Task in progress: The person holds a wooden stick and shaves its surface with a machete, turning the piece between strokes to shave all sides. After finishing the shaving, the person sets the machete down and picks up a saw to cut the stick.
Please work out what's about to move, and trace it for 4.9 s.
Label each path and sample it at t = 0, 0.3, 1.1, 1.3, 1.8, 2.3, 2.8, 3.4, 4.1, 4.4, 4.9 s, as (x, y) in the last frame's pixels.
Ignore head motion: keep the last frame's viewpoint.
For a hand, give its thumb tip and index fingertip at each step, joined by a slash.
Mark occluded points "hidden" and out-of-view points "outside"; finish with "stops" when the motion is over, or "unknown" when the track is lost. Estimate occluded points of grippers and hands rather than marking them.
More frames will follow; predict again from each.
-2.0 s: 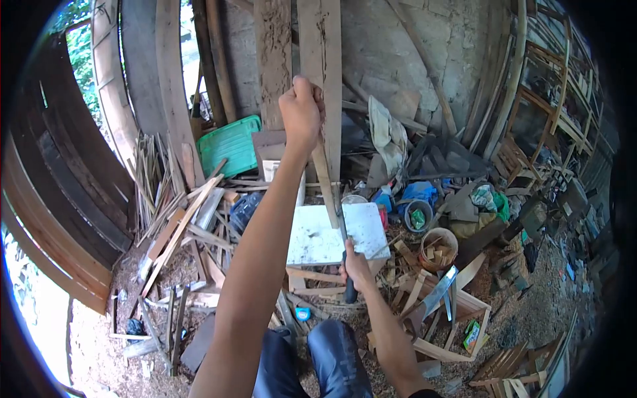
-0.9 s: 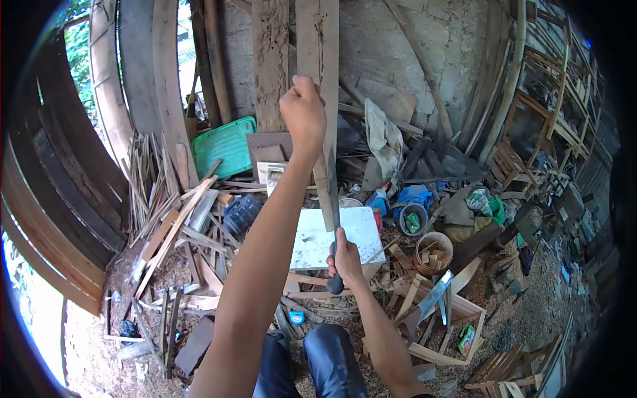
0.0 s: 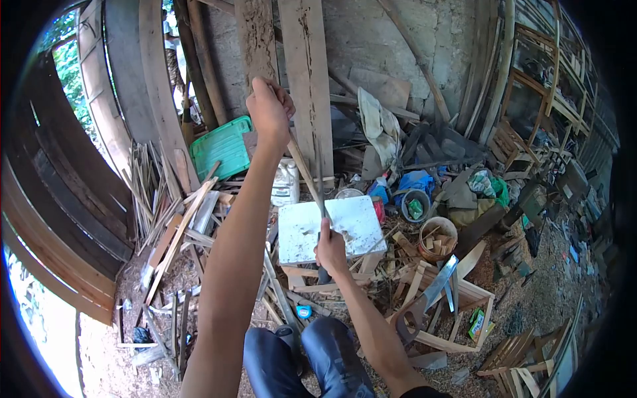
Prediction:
flat wooden stick: (301, 164) (307, 161) (293, 165) (293, 167) (292, 170) (295, 172) (278, 173) (289, 173) (311, 166) (307, 167) (301, 166)
black-handled machete: (322, 207) (337, 230) (340, 183) (323, 200) (323, 199) (330, 188) (326, 196) (328, 218) (335, 223) (336, 232) (336, 234)
left hand: (262, 78)/(275, 94) (278, 68)/(293, 91) (261, 78)/(273, 96) (262, 76)/(270, 96) (263, 80)/(277, 103) (271, 77)/(284, 100) (242, 88)/(255, 106) (262, 78)/(277, 100) (298, 69)/(310, 93) (289, 71)/(302, 93) (279, 69)/(292, 93)
right hand: (326, 224)/(321, 249) (343, 241)/(336, 263) (341, 209)/(333, 236) (328, 213)/(328, 242) (331, 210)/(327, 239) (339, 206)/(332, 236) (334, 214)/(328, 237) (332, 224)/(331, 249) (339, 233)/(337, 256) (341, 241)/(339, 265) (339, 244)/(340, 266)

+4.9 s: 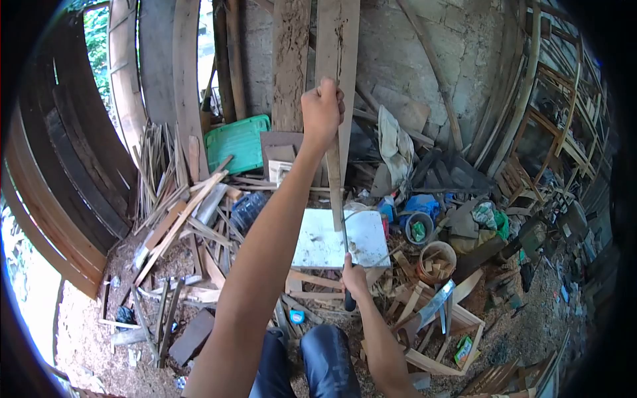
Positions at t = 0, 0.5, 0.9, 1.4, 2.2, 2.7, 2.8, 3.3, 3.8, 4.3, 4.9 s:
flat wooden stick: (333, 171) (328, 171) (310, 195) (353, 192) (321, 217) (307, 247) (305, 256) (286, 252) (309, 217) (278, 231) (299, 210)
black-handled machete: (345, 244) (349, 251) (356, 205) (367, 210) (398, 226) (329, 212) (333, 209) (345, 230) (357, 207) (354, 239) (347, 215)
left hand: (327, 74)/(337, 99) (316, 78)/(324, 102) (299, 66)/(307, 101) (287, 220)/(284, 205) (274, 272)/(282, 269) (262, 280)/(267, 263) (256, 277)/(267, 268) (220, 245)/(253, 240) (280, 200)/(272, 205) (274, 99)/(269, 102) (276, 98)/(285, 117)
right hand: (347, 254)/(345, 275) (348, 258)/(348, 281) (326, 243)/(341, 235) (320, 239)/(324, 235) (354, 252)/(367, 246) (322, 255)/(339, 240) (325, 254)/(343, 240) (321, 256)/(335, 251) (330, 245)/(344, 240) (339, 267)/(344, 277) (352, 234)/(331, 257)

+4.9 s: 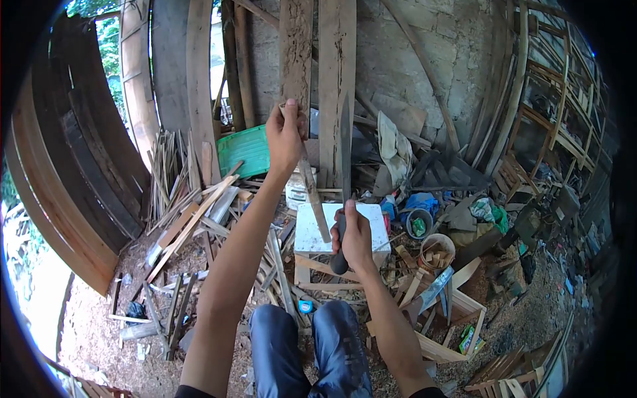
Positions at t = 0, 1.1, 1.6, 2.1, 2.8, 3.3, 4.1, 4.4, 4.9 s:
flat wooden stick: (310, 181) (312, 188) (314, 187) (310, 184) (310, 185) (297, 187) (306, 179) (301, 177) (299, 176)
black-handled machete: (346, 187) (336, 218) (331, 221) (332, 232) (338, 228) (334, 255) (353, 182) (325, 235) (323, 231)
left hand: (292, 99)/(299, 113) (310, 102)/(313, 120) (313, 100)/(317, 117) (303, 103)/(308, 119) (307, 101)/(310, 119) (276, 101)/(280, 119) (294, 98)/(306, 117) (285, 93)/(298, 114) (285, 92)/(294, 113)
right hand: (351, 201)/(335, 223) (340, 223)/(332, 247) (339, 228)/(335, 253) (339, 243)/(336, 265) (342, 241)/(337, 261) (341, 261)/(337, 280) (358, 201)/(343, 228) (330, 239)/(326, 262) (328, 237)/(325, 259)

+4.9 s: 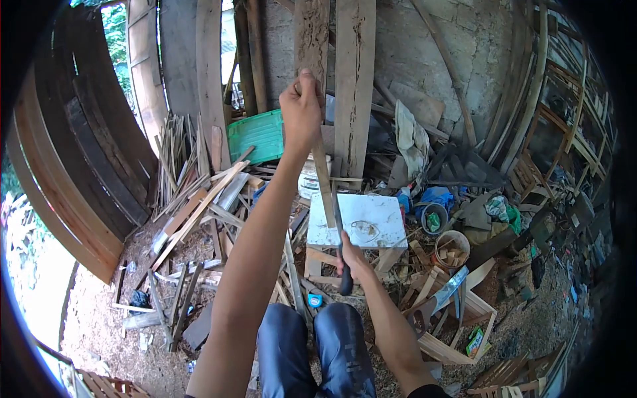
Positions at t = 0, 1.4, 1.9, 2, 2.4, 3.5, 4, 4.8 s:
flat wooden stick: (320, 164) (307, 164) (305, 162) (297, 166) (304, 163) (295, 157) (296, 155) (292, 161)
black-handled machete: (339, 224) (325, 208) (323, 198) (315, 197) (332, 233) (334, 238) (317, 192) (328, 220)
left hand: (307, 68)/(317, 93) (282, 78)/(294, 94) (279, 77)/(290, 91) (264, 83)/(275, 97) (278, 81)/(291, 94) (267, 71)/(274, 90) (271, 74)/(275, 93) (259, 81)/(265, 99)
right hand: (345, 231)/(340, 255) (328, 217)/(323, 243) (329, 210)/(321, 238) (324, 206)/(319, 235) (333, 240)/(329, 263) (337, 245)/(335, 264) (321, 206)/(319, 233) (332, 230)/(330, 256)

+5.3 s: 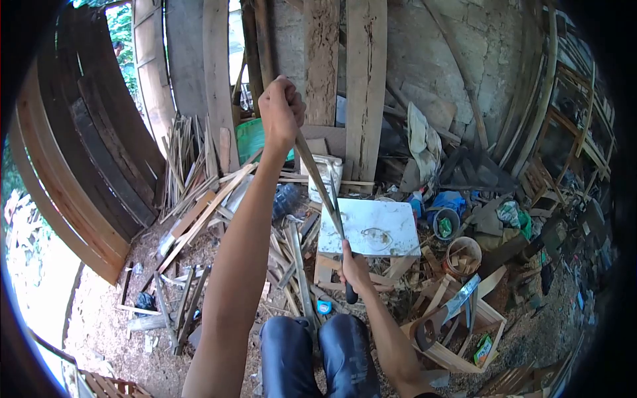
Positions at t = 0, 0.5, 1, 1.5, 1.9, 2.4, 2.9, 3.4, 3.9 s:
flat wooden stick: (311, 164) (306, 167) (313, 164) (284, 203) (288, 225) (340, 228) (330, 181) (314, 187) (335, 177)
black-handled machete: (341, 231) (344, 240) (345, 241) (367, 238) (425, 221) (448, 170) (418, 181) (360, 236) (374, 198)
left hand: (285, 77)/(286, 99) (272, 82)/(276, 102) (286, 75)/(290, 96) (201, 130)/(212, 146) (167, 217)/(177, 215) (329, 233)/(325, 211) (334, 180)/(324, 180) (289, 133)/(297, 136) (292, 94)/(310, 119)
right hand: (344, 242)/(345, 267) (345, 245)/(345, 269) (347, 251)/(347, 272) (350, 244)/(353, 253) (391, 217)/(398, 218) (394, 186)/(415, 189) (386, 210)/(393, 223) (350, 264)/(360, 278) (380, 223)/(362, 252)

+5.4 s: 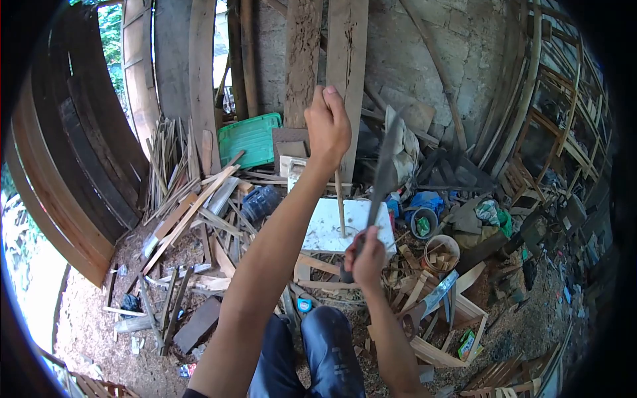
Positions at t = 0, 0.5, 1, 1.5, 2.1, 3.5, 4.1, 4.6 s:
flat wooden stick: (338, 181) (348, 186) (319, 177) (314, 177) (315, 172) (321, 172) stops
black-handled machete: (377, 197) (353, 221) (334, 208) (329, 206) (335, 196) (351, 201) (333, 239) (332, 235)
left hand: (332, 87)/(335, 103) (357, 89)/(355, 102) (306, 80)/(313, 102) (305, 81)/(309, 96) (304, 80)/(308, 95) (318, 77)/(323, 94) (324, 74)/(325, 96) (318, 74)/(320, 96)
right hand: (375, 226)/(355, 248) (357, 229)/(347, 257) (344, 216)/(335, 246) (338, 216)/(329, 242) (343, 210)/(333, 239) (346, 222)/(334, 245) (335, 242)/(330, 265) (333, 241)/(329, 262)

